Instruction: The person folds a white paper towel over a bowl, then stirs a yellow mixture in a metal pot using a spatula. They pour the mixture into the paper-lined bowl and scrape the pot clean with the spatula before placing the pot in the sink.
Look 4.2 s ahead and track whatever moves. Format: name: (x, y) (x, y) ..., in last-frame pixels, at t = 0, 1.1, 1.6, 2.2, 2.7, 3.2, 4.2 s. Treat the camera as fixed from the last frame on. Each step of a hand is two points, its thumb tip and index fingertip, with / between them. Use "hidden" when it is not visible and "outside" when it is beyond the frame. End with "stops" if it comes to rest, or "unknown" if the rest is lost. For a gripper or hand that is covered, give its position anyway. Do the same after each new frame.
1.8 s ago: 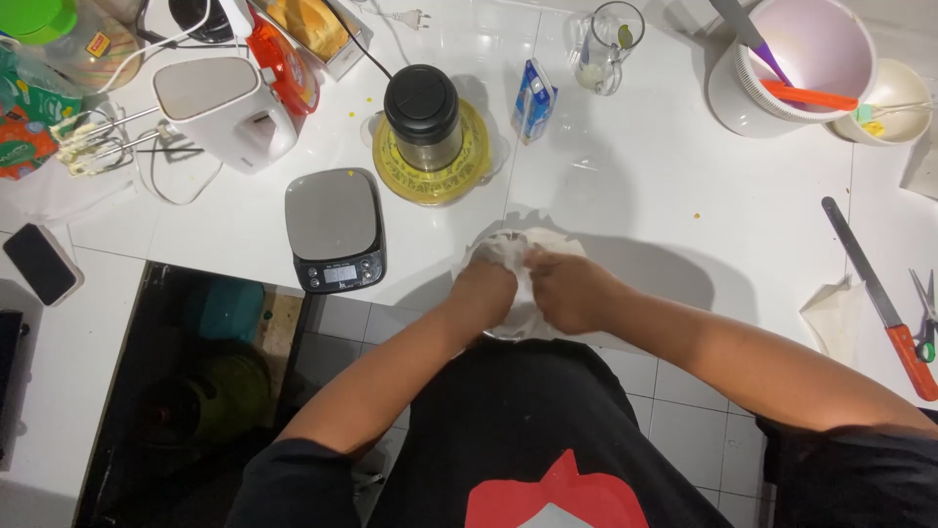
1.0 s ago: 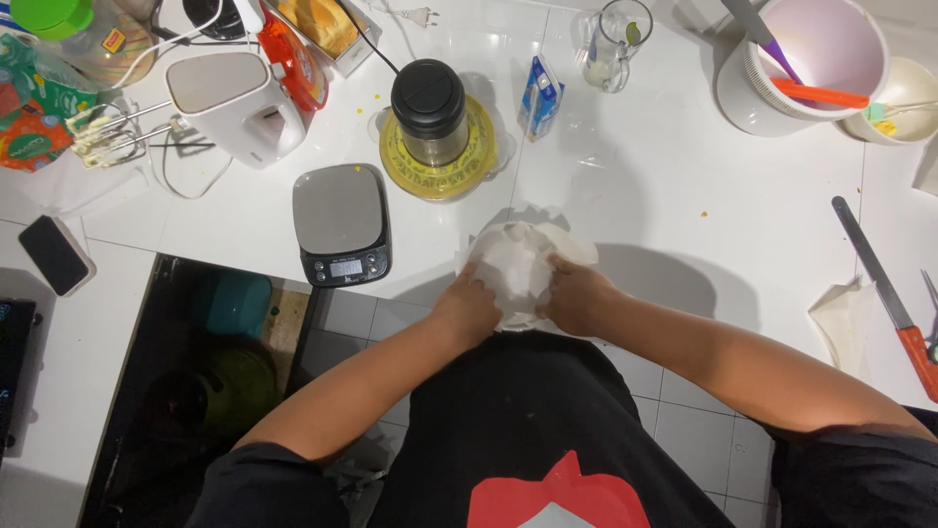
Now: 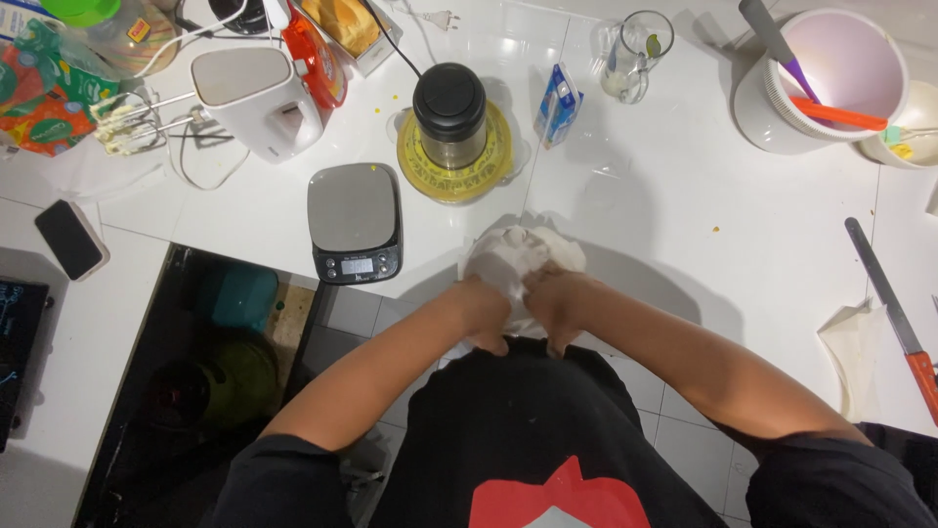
left hand: (502, 354)/(488, 330) (461, 291)/(488, 238) (510, 290)/(505, 289) (513, 229)/(503, 232) (508, 301)/(509, 245) (515, 279)/(501, 248) (485, 252)/(490, 225)
right hand: (556, 363)/(533, 305) (517, 353)/(509, 323) (587, 281)/(572, 273) (548, 227)/(557, 207) (526, 270)/(517, 242) (518, 271)/(520, 266) (538, 236)/(524, 224)

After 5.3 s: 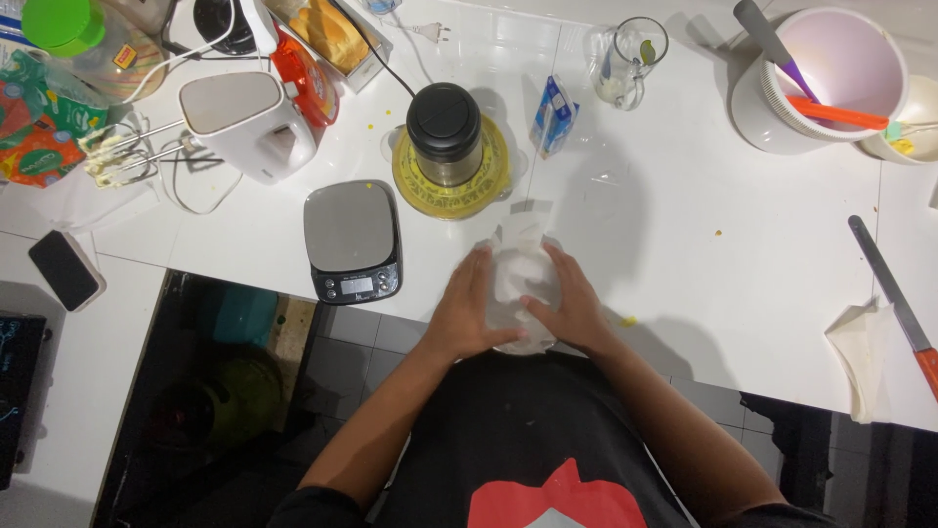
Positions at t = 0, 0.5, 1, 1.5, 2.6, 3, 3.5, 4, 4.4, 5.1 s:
white parchment paper liner: (520, 286) (526, 295) (523, 299) (526, 303) (543, 309) (553, 319) (557, 316) (544, 298) stops
left hand: (532, 336)/(491, 247) (513, 278)/(543, 257) (498, 265)/(499, 242) (514, 295)/(518, 238) (525, 257)/(515, 261) (555, 300)/(551, 299) (542, 333)/(553, 290) (526, 317)/(539, 263) (528, 313)/(543, 258) (525, 289)/(534, 246)
right hand: (522, 300)/(547, 244) (561, 284)/(582, 251) (549, 264)/(555, 231) (566, 302)/(571, 276) (579, 256)/(577, 261) (583, 255)/(582, 259) (579, 257)/(578, 258) (554, 298)/(553, 270) (554, 306)/(555, 268) (564, 272)/(562, 240)

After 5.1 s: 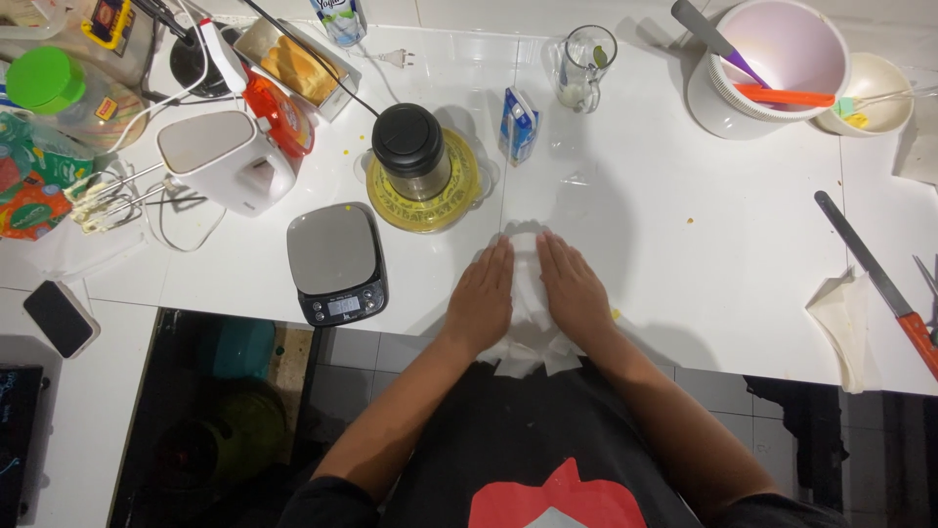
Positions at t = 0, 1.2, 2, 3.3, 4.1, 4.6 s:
left hand: (507, 293)/(511, 251) (513, 274)/(490, 229) (513, 360)/(477, 258) (512, 325)/(506, 304) (536, 322)/(520, 283) (535, 317)/(519, 283)
right hand: (543, 273)/(537, 242) (588, 248)/(590, 214) (591, 257)/(566, 230) (537, 301)/(540, 279) (527, 272)/(524, 254) (528, 261)/(533, 269)

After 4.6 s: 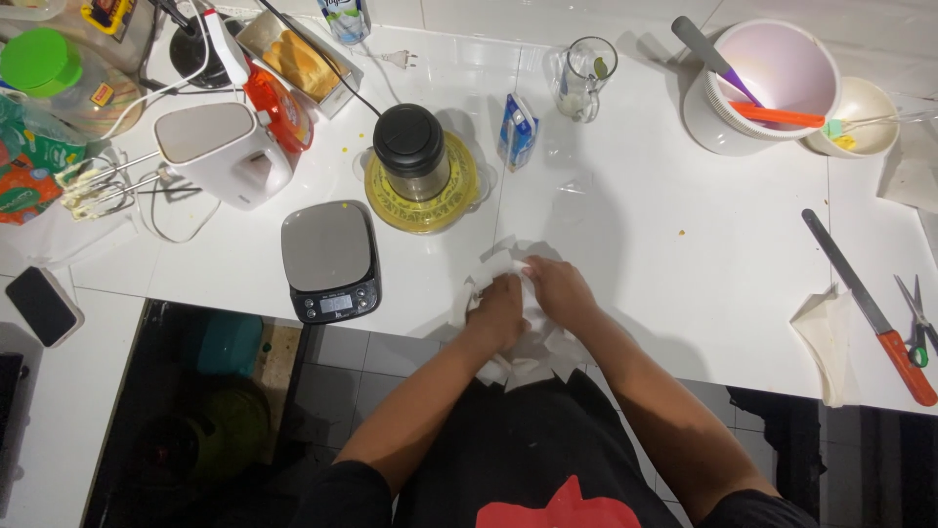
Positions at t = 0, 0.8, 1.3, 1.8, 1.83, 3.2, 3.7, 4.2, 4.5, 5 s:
white parchment paper liner: (528, 318) (514, 317) (521, 316) (513, 313) (514, 313) (515, 311) (519, 306) (521, 303) (523, 304) (636, 227)
round metal cake pan: hidden hidden hidden hidden hidden hidden hidden hidden (522, 299) (637, 222)
left hand: (528, 322)/(513, 287) (475, 277)/(493, 260) (470, 293)/(452, 255) (510, 378)/(473, 279) (509, 379)/(473, 278) (445, 325)/(434, 291) (449, 303)/(460, 279) (453, 307)/(435, 287) (451, 302)/(459, 298) (581, 184)/(581, 188)
right hand: (523, 266)/(528, 274) (546, 272)/(529, 261) (591, 271)/(585, 238) (521, 352)/(547, 270) (522, 356)/(547, 269) (555, 359)/(569, 317) (473, 281)/(466, 295) (502, 293)/(502, 283) (575, 270)/(574, 282) (722, 220)/(690, 233)

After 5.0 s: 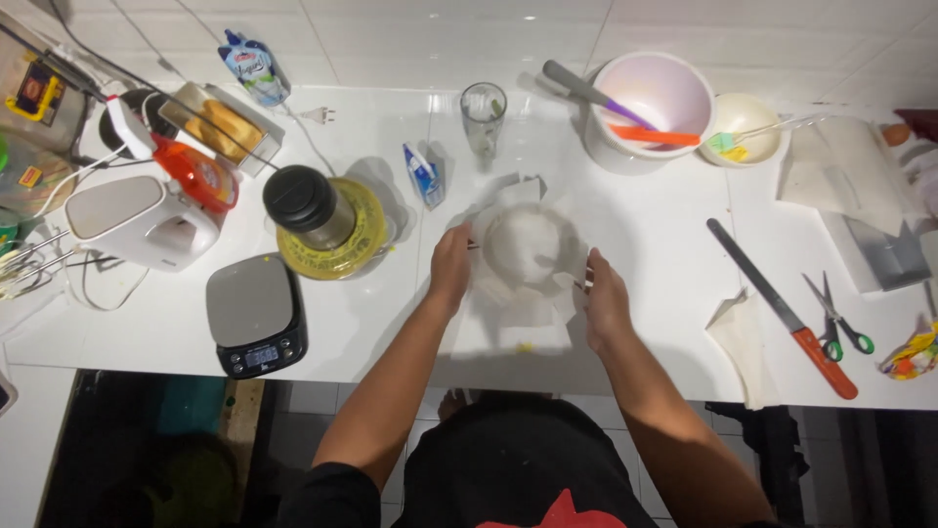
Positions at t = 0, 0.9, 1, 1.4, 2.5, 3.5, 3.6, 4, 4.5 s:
white parchment paper liner: (528, 257) (548, 232) stops
black and steel chopper motor: (308, 207) (308, 207) (308, 207) (296, 206) (289, 123) stops
yellow-rimmed chopper lid: (331, 230) (331, 230) (331, 230) (331, 230) (331, 230) (322, 217) (315, 199) (282, 199) (296, 234)
left hand: (466, 222)/(476, 225) (240, 345)/(239, 339) (231, 339)/(233, 331) (213, 310)/(212, 300) (168, 339)/(172, 323) (256, 218)/(262, 215) (242, 202)/(250, 199) (193, 186)/(215, 185) (207, 224)/(213, 201)
right hand: (592, 245)/(578, 257) (438, 284)/(453, 215) (357, 274)/(358, 182) (267, 233)/(282, 173) (276, 143)/(273, 95) (376, 222)/(386, 219) (371, 217)/(382, 209) (356, 214)/(363, 192) (377, 261)/(382, 242)

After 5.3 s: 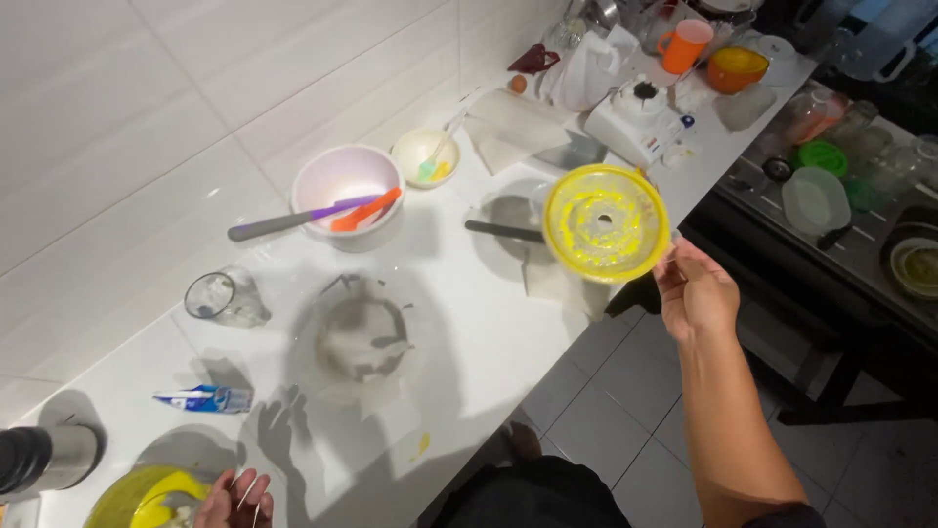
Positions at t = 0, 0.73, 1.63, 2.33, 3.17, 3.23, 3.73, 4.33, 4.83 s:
yellow-rimmed chopper lid: (605, 223) (573, 151) hidden hidden hidden hidden hidden hidden hidden
chopper blade with white shaft: (182, 513) (182, 513) (182, 513) (154, 518) outside outside outside outside outside
left hand: (221, 486)/(230, 473) outside outside outside outside outside outside outside outside
right hand: (674, 252)/(669, 236) (622, 171)/(623, 167) outside outside/(180, 524) outside outside outside outside outside

